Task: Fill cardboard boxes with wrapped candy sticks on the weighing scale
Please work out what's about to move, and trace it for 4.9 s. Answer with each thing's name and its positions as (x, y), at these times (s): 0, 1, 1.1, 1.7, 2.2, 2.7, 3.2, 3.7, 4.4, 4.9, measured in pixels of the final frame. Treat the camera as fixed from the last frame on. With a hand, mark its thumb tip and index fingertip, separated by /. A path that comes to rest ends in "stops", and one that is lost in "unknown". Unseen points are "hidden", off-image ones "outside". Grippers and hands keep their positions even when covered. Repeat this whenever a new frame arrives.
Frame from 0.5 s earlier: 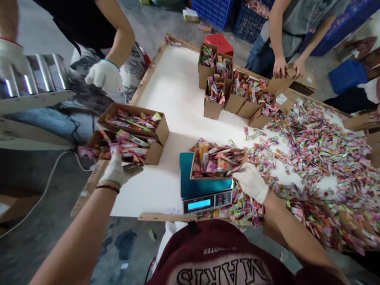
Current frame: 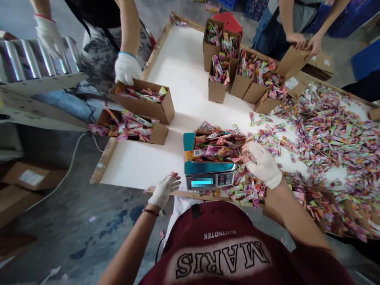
handful of wrapped candy sticks: hidden (250, 135) (266, 134) hidden hidden hidden hidden hidden hidden hidden
wrapped candy sticks: hidden hidden hidden hidden hidden (245, 142) (269, 148) hidden hidden hidden
wrapped candy stick: hidden hidden hidden hidden hidden hidden hidden hidden (256, 162) (207, 132)
left hand: (176, 171)/(177, 175) (183, 178)/(184, 176) (184, 175)/(184, 173) (182, 158)/(176, 151) (225, 154)/(223, 154) (213, 143)/(212, 136) (174, 167)/(172, 160) (185, 171)/(182, 163) (192, 173)/(187, 164) (179, 181)/(174, 171)
right hand: (240, 158)/(239, 153) (251, 140)/(246, 131) (262, 140)/(260, 132) (257, 159)/(258, 153) (250, 157)/(252, 156) (247, 149)/(243, 144) (263, 147)/(263, 144) (248, 158)/(246, 152) (270, 165)/(268, 166) (253, 161)/(252, 156)

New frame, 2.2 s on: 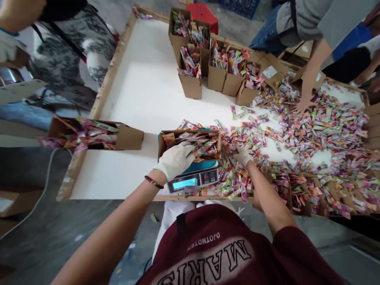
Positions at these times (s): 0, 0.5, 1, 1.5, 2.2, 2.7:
wrapped candy sticks: hidden (210, 136) (237, 140) hidden hidden hidden
wrapped candy stick: hidden hidden hidden hidden (231, 157) (171, 130)
left hand: (197, 152)/(196, 152) (170, 142)/(173, 134) (133, 173)/(134, 166) (148, 176)/(148, 167) (153, 178)/(151, 168) (138, 188)/(136, 178)
right hand: (230, 152)/(233, 150) (212, 144)/(208, 139) (230, 139)/(230, 136) (222, 153)/(221, 147) (241, 158)/(240, 159) (230, 156)/(230, 150)

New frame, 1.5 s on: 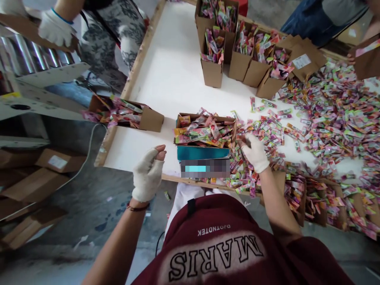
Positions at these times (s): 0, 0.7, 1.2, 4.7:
wrapped candy stick: hidden (244, 148) (188, 113) hidden
left hand: (164, 154)/(164, 147) (168, 157)/(167, 148) (154, 164)/(154, 155) (163, 131)/(164, 117)
right hand: (236, 143)/(235, 137) (255, 150)/(254, 151) (244, 148)/(244, 142) (254, 160)/(259, 156)

